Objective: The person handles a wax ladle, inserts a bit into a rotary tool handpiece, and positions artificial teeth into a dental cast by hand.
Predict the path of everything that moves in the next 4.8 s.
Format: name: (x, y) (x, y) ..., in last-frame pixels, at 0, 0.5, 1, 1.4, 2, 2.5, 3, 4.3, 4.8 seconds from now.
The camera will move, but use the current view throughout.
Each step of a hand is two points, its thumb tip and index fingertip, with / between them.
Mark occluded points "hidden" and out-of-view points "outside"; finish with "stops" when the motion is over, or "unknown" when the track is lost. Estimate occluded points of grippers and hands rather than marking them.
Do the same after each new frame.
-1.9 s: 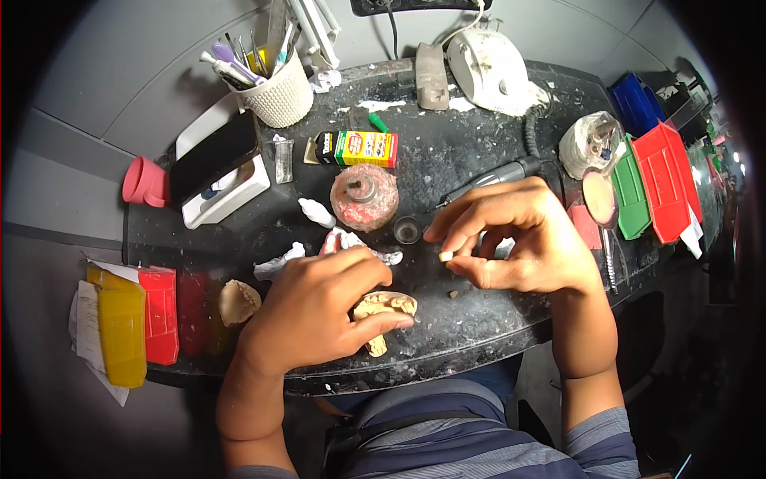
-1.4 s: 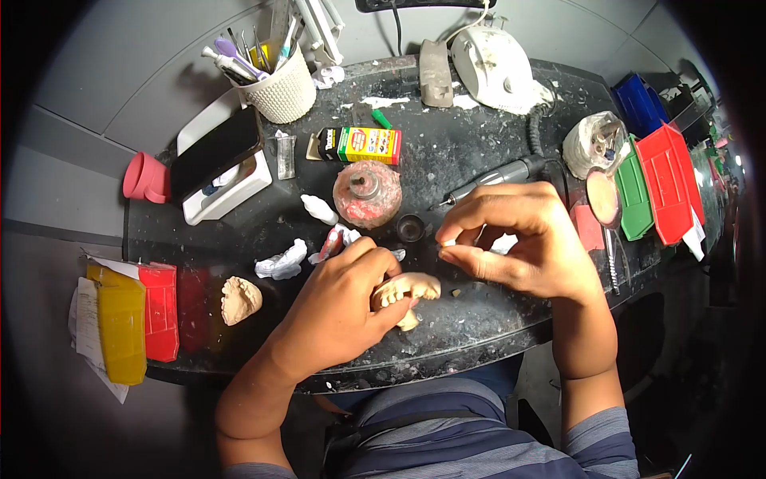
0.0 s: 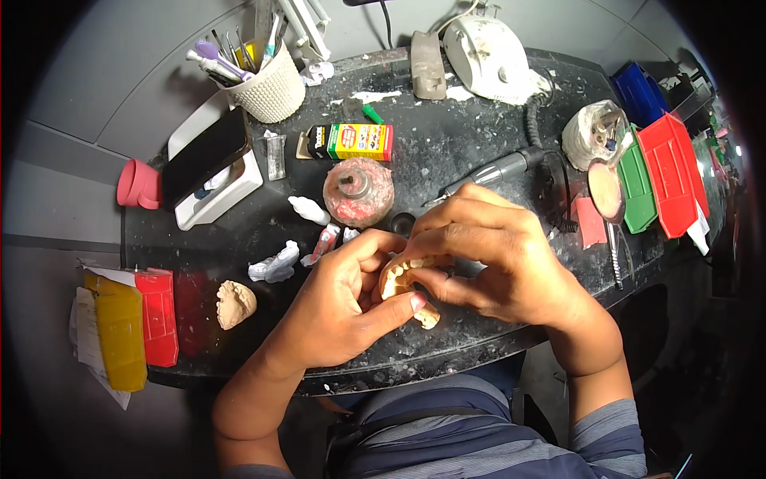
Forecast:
small white artificial tooth: (407, 266) (413, 258) (415, 254) (427, 255) (447, 255) (463, 255) hidden hidden hidden
small white artificial tooth: (453, 291) (453, 291) (453, 291) (453, 291) (453, 264) (453, 233) (448, 249) (424, 265) (427, 262)
left hand: (419, 293)/(417, 249) (409, 282)/(416, 255) (382, 258)/(416, 259) (393, 252)/(417, 253) (397, 258)/(418, 241) (406, 275)/(419, 237) (423, 301)/(422, 227) (420, 316)/(416, 231) (428, 321)/(424, 233)
right hand: (431, 275)/(427, 253) (439, 253)/(425, 247) (435, 244)/(425, 247) (470, 240)/(471, 230) (471, 289)/(465, 284) (466, 234)/(465, 219) (456, 244)/(471, 226) (451, 274)/(452, 253) (449, 274)/(448, 247)

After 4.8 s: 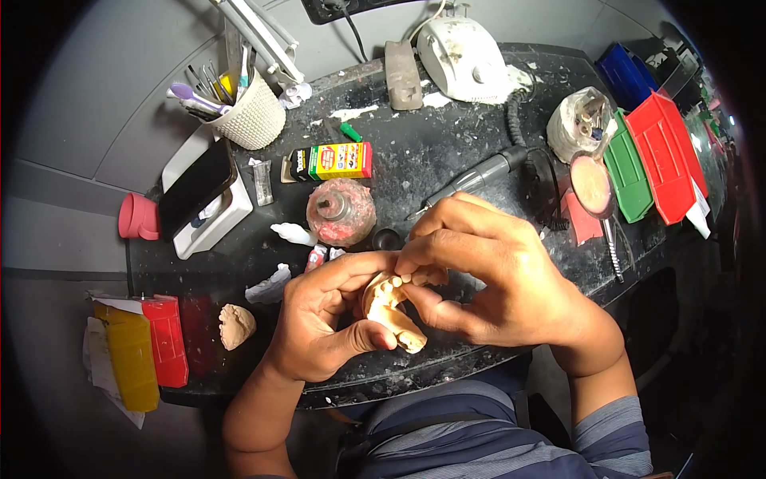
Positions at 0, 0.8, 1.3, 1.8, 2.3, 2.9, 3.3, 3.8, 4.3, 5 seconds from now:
small white artificial tooth: (397, 281) hidden hidden hidden hidden hidden (417, 277) (394, 279) (388, 292) (408, 297)
left hand: (397, 339)/(399, 250) (404, 341)/(394, 252) (407, 339)/(386, 251) (402, 341)/(394, 252) (401, 339)/(393, 250) (397, 340)/(392, 251) (390, 332)/(392, 251) (386, 332)/(383, 251) (409, 361)/(385, 257) (397, 377)/(381, 271)
right hand: (421, 291)/(416, 265) (427, 295)/(419, 266) (426, 297)/(426, 269) (422, 301)/(427, 271) (425, 298)/(427, 271) (429, 295)/(426, 269) (426, 292)/(421, 268) (423, 275)/(414, 266) (417, 292)/(409, 275) (422, 304)/(423, 276)

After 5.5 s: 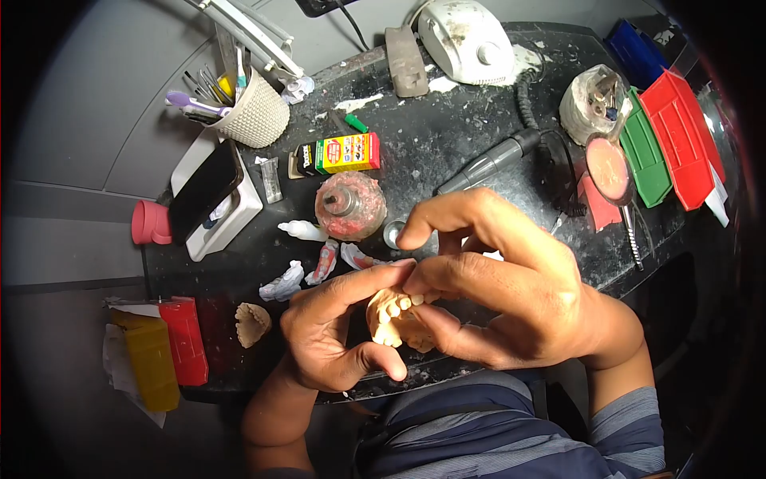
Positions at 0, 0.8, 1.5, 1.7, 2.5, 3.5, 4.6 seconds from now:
yellow horseshoe-shaped dental cast: (394, 319) (395, 317) (388, 328) (388, 328) (392, 338) (382, 340) (367, 305)
small white artificial tooth: (416, 299) (412, 300) hidden hidden hidden hidden (433, 230)
left hand: (404, 376)/(392, 263) (407, 371)/(390, 261) (426, 376)/(350, 295) (424, 377)/(335, 311) (419, 391)/(339, 331) (413, 366)/(326, 395) (408, 346)/(359, 296)
right hand: (425, 303)/(424, 274) (427, 303)/(430, 274) (429, 346)/(395, 323) (423, 333)/(392, 313) (416, 331)/(384, 324) (427, 350)/(395, 337) (447, 233)/(417, 208)

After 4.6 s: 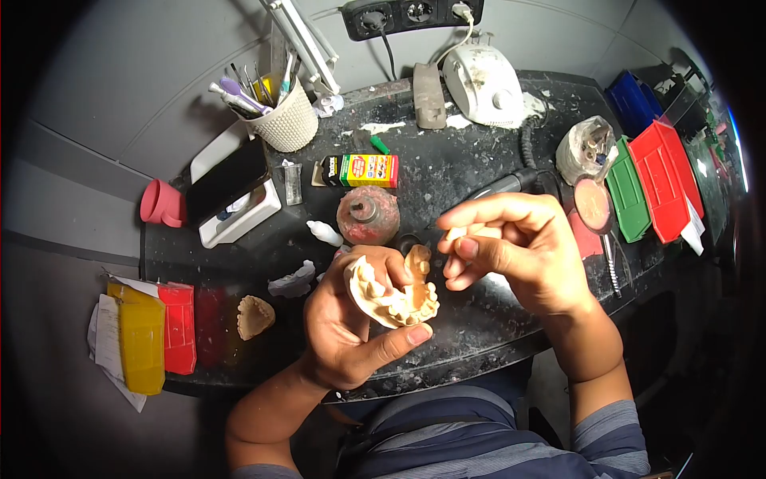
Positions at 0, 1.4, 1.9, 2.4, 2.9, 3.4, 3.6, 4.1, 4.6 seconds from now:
yellow horseshoe-shaped dental cast: (393, 293) (391, 294) (384, 306) (385, 321) (377, 334) (376, 340) (377, 340) (384, 285) (385, 289)
small white artificial tooth: (455, 235) (414, 298) (408, 312) (419, 316) (419, 324) (420, 326) (421, 327) hidden hidden
left hand: (423, 333)/(388, 284) (442, 318)/(394, 279) (435, 317)/(393, 290) (450, 338)/(409, 302) (440, 345)/(400, 307) (437, 340)/(408, 306) (436, 341)/(402, 307) (428, 340)/(392, 320) (423, 340)/(392, 331)
right hand: (467, 237)/(443, 217) (426, 297)/(424, 286) (425, 312)/(427, 297) (433, 315)/(437, 301) (429, 321)/(436, 307) (428, 323)/(434, 307) (429, 322)/(436, 305) (425, 332)/(427, 321) (427, 339)/(430, 328)

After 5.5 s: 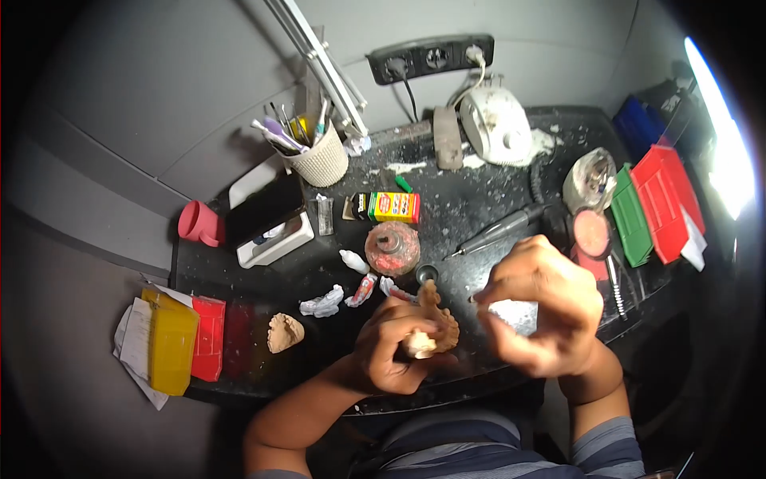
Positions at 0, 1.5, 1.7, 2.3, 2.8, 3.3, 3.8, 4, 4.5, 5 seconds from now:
yellow horseshoe-shaped dental cast: (433, 326) (454, 355) (456, 358) (444, 345) stops
small white artificial tooth: hidden hidden hidden hidden (385, 262) (357, 260) (358, 264) (362, 264) (383, 263) hidden
left hand: (453, 354)/(432, 322) (472, 363)/(470, 303) (470, 363)/(466, 310) (399, 293)/(417, 271) (378, 270)/(381, 254) (356, 264)/(360, 250) (358, 268)/(355, 254) (362, 267)/(357, 253) (381, 267)/(380, 252) (389, 277)/(392, 266)
right hand: (494, 309)/(486, 293) (519, 350)/(525, 333) (519, 342)/(523, 333) (441, 296)/(446, 286) (415, 246)/(421, 243) (482, 249)/(485, 232) (487, 250)/(481, 232) (487, 247)/(481, 229) (481, 242)/(480, 226) (469, 244)/(476, 225)

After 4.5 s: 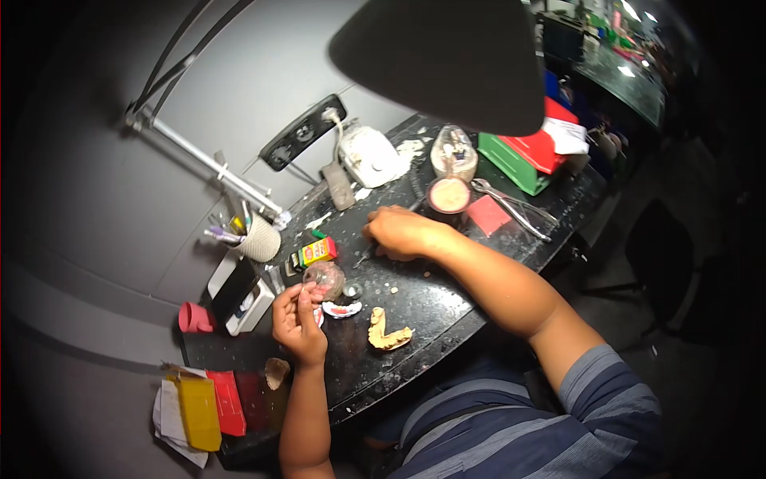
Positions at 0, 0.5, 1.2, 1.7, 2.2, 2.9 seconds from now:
left hand: (304, 291)/(300, 282) (314, 296)/(313, 288) (300, 298)/(296, 290) (304, 302)/(300, 293) (300, 305)/(296, 295) (285, 309)/(279, 300)
right hand: (382, 248)/(378, 237) (376, 253)/(376, 238) (368, 175)/(398, 152) (346, 186)/(356, 138) (590, 140)/(595, 141) (629, 185)/(632, 167)

